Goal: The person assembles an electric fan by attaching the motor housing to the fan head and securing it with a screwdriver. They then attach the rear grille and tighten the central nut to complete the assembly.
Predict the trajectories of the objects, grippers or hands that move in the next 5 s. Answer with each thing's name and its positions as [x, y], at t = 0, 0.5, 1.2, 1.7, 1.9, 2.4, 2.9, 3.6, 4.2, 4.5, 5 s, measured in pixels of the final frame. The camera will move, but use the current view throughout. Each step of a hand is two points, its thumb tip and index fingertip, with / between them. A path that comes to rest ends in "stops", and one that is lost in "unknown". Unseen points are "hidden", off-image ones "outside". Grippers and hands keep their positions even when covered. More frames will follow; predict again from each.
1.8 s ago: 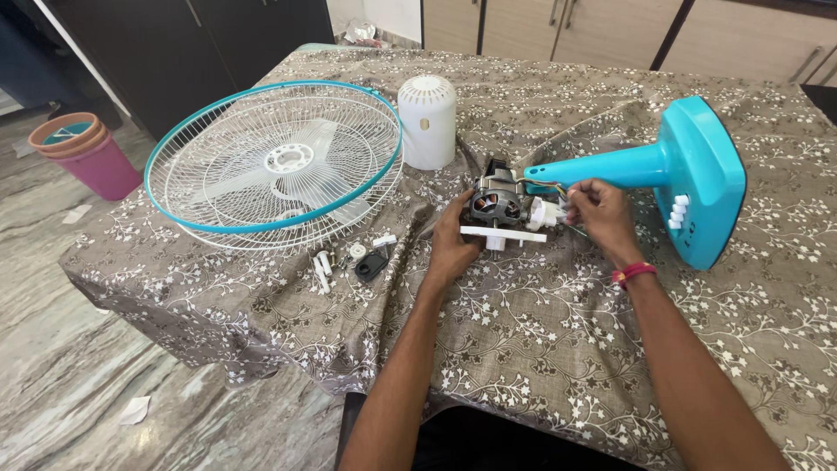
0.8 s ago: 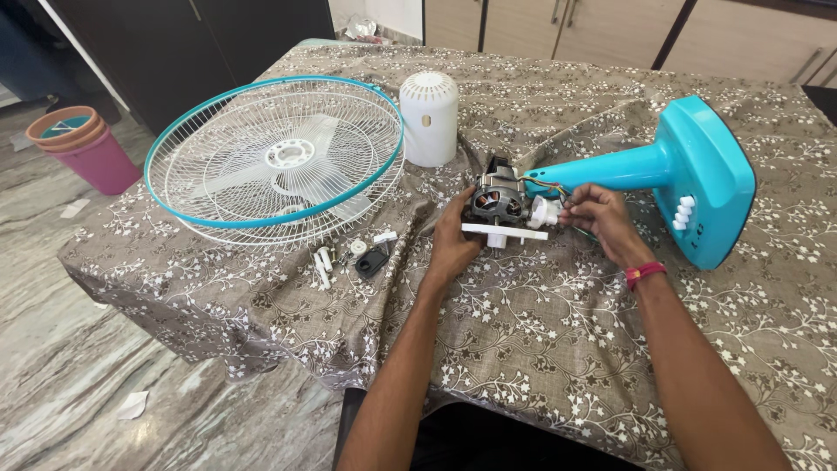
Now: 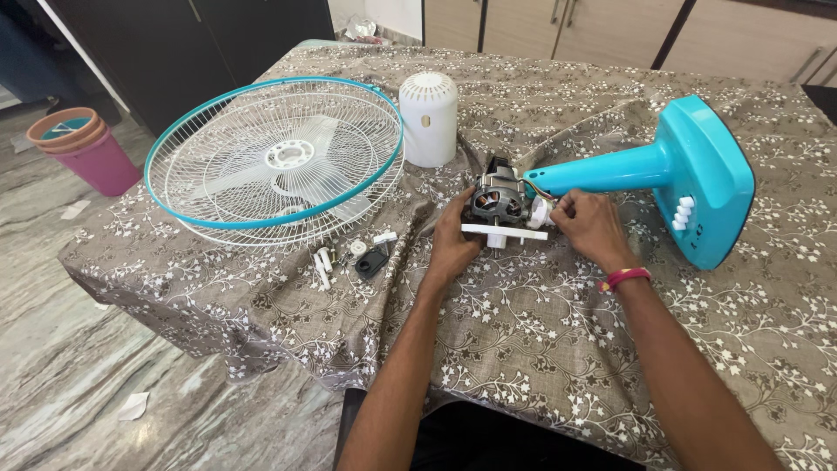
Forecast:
fan motor with round white slotted cover: [501, 213] [501, 213] [500, 214] [505, 212] [507, 211] [509, 213] [506, 211] [505, 211] [469, 192] [475, 198] [484, 192]
left hand: [485, 241]/[470, 189] [481, 242]/[471, 188] [483, 242]/[469, 186] [490, 240]/[472, 188] [492, 227]/[474, 187] [494, 220]/[466, 195] [490, 215]/[468, 199] [489, 215]/[466, 200] [444, 192]/[441, 201] [448, 195]/[447, 208] [454, 202]/[453, 203]
right hand: [555, 212]/[563, 216] [565, 231]/[570, 229] [543, 262]/[533, 198] [518, 246]/[527, 208] [512, 240]/[529, 208] [523, 240]/[532, 217] [526, 239]/[541, 187] [532, 223]/[563, 198] [507, 239]/[527, 177] [489, 250]/[526, 173] [499, 228]/[541, 171]

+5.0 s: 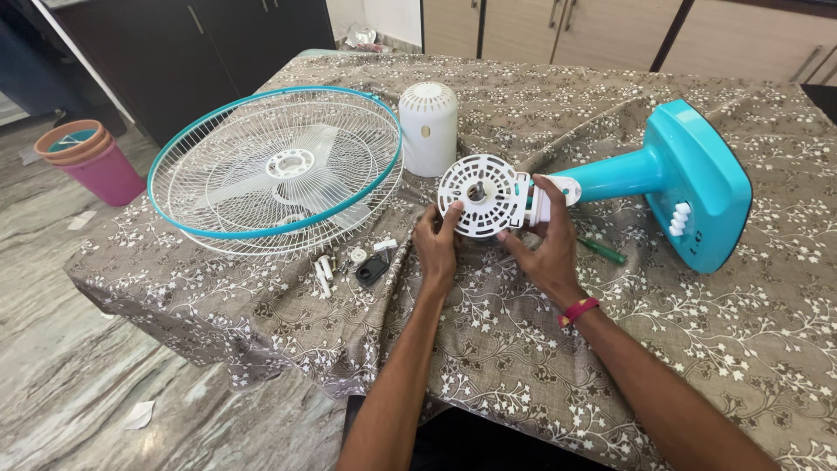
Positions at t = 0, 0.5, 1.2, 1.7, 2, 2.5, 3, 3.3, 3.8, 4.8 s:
fan motor with round white slotted cover: [481, 198] [481, 205] [482, 202] [487, 203] [495, 205] [499, 208] [499, 212] [499, 213] [501, 215] [499, 227]
left hand: [452, 208]/[452, 209] [458, 216]/[447, 205] [459, 215]/[451, 206] [465, 214]/[453, 205] [475, 217]/[455, 204] [483, 222]/[460, 203] [479, 227]/[461, 203] [480, 229]/[462, 202] [484, 229]/[464, 200] [449, 252]/[433, 218]
right hand: [497, 234]/[537, 176] [487, 258]/[535, 174] [494, 245]/[537, 171] [497, 239]/[540, 170] [503, 224]/[547, 172] [507, 219]/[545, 176] [505, 224]/[546, 177] [505, 226]/[546, 178] [509, 225]/[546, 178] [507, 240]/[534, 185]

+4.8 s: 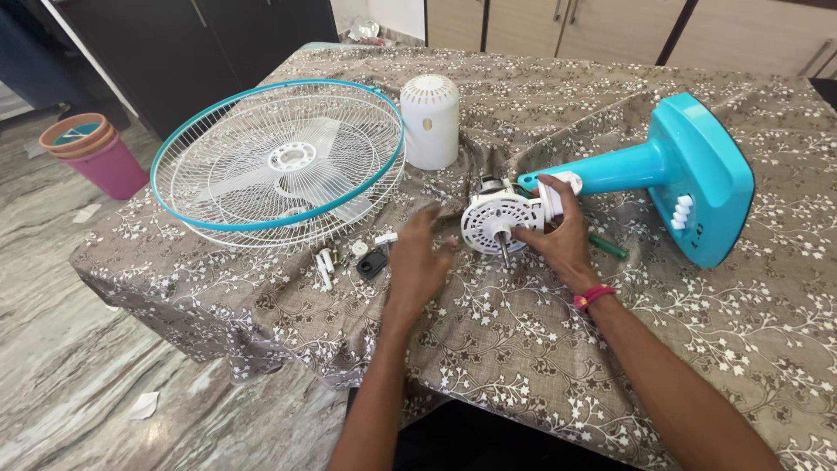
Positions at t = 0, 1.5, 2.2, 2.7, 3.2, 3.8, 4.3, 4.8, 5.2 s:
left hand: [453, 245]/[437, 210] [444, 243]/[445, 236] [479, 237]/[477, 229] [478, 237]/[479, 234] [480, 235]/[479, 234] [481, 228]/[479, 222] [493, 230]/[486, 230] [499, 233]/[467, 219] [499, 234]/[472, 223]
right hand: [511, 233]/[539, 178] [511, 232]/[539, 178] [513, 235]/[540, 178] [512, 233]/[547, 171] [522, 236]/[527, 207] [512, 252]/[505, 243] [511, 234]/[516, 223] stops

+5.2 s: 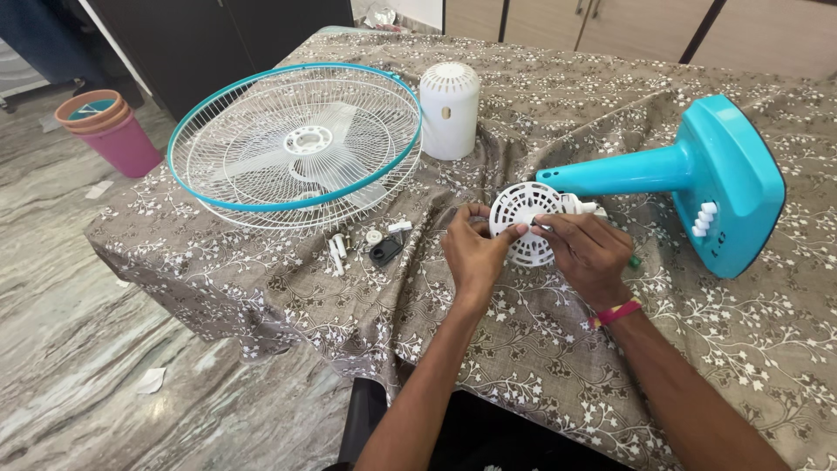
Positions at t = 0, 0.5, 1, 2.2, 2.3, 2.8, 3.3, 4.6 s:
fan motor with round white slotted cover: [528, 224] [523, 223] [527, 218] [524, 218] [522, 220] [529, 220] [530, 212] [540, 207]
left hand: [519, 227]/[492, 215] [510, 224]/[497, 219] [508, 231]/[494, 221] [505, 222]/[485, 205] [505, 219]/[485, 204] [514, 224]/[512, 213] [521, 228]/[501, 219] [550, 233]/[497, 178]
right hand: [535, 228]/[541, 218] [532, 232]/[536, 222] [537, 227]/[542, 216] [536, 232]/[539, 219] [536, 230]/[538, 220] [541, 227]/[545, 217] [541, 226]/[545, 214] [563, 196]/[611, 157]

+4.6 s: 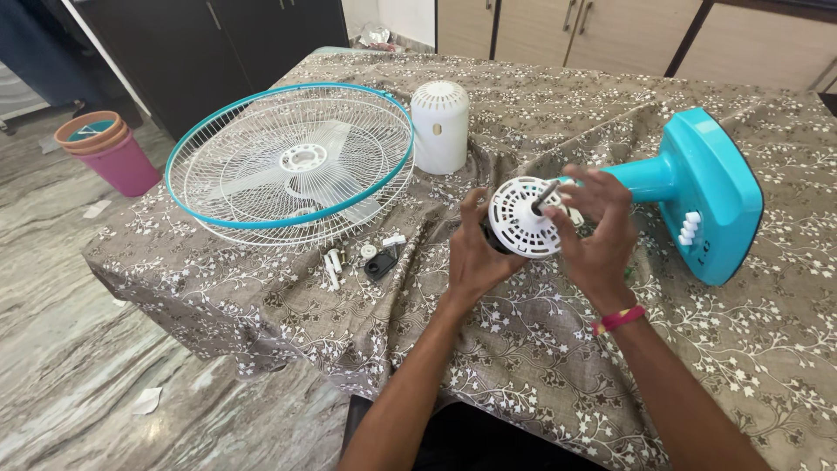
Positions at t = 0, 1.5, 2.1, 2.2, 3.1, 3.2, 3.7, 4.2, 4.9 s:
green-handled screwdriver: [609, 264] [609, 264] [598, 241] [600, 244] [578, 187] [572, 186] [543, 182] [534, 182] [514, 182]
left hand: [538, 242]/[486, 189] [536, 253]/[507, 192] [536, 252]/[503, 196] [535, 253]/[501, 196] [532, 253]/[511, 204] [531, 253]/[511, 205] [529, 253]/[518, 210] [527, 254]/[517, 210] [529, 254]/[524, 215]
right hand: [548, 206]/[592, 168] [598, 232]/[614, 229] [608, 267]/[620, 244] [610, 265]/[621, 249] [608, 187]/[618, 166] [584, 193]/[597, 164] [569, 200]/[567, 164] [562, 202]/[557, 169] [542, 189]/[538, 146]

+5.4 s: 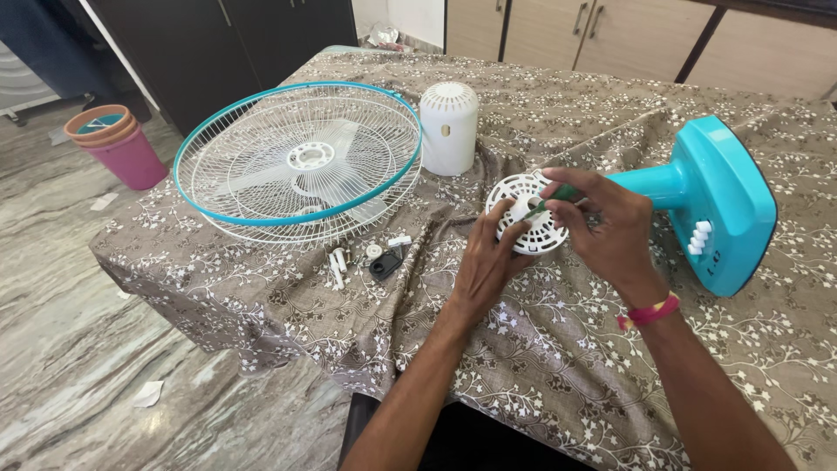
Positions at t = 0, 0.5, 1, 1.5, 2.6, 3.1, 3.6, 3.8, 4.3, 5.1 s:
fan motor with round white slotted cover: [528, 215] [529, 216] [529, 215] [532, 216] [535, 224] [541, 231] [543, 234] [545, 233] [547, 238] [550, 243]
green-handled screwdriver: [548, 204] [545, 201] [542, 203] [547, 206] [557, 237] [567, 249] [576, 260] [574, 261] [579, 264] [580, 268]
left hand: [536, 260]/[526, 223] [537, 261]/[515, 217] [537, 261]/[511, 216] [538, 262]/[515, 216] [538, 269]/[522, 226] [531, 273]/[529, 232] [529, 274]/[527, 236] [530, 274]/[527, 235] [528, 274]/[529, 234] [524, 277]/[533, 236]
right hand: [547, 201]/[548, 170] [548, 192]/[548, 168] [546, 197]/[550, 167] [555, 197]/[555, 171] [558, 238]/[566, 226] [567, 248]/[575, 229] [569, 260]/[586, 252] stops

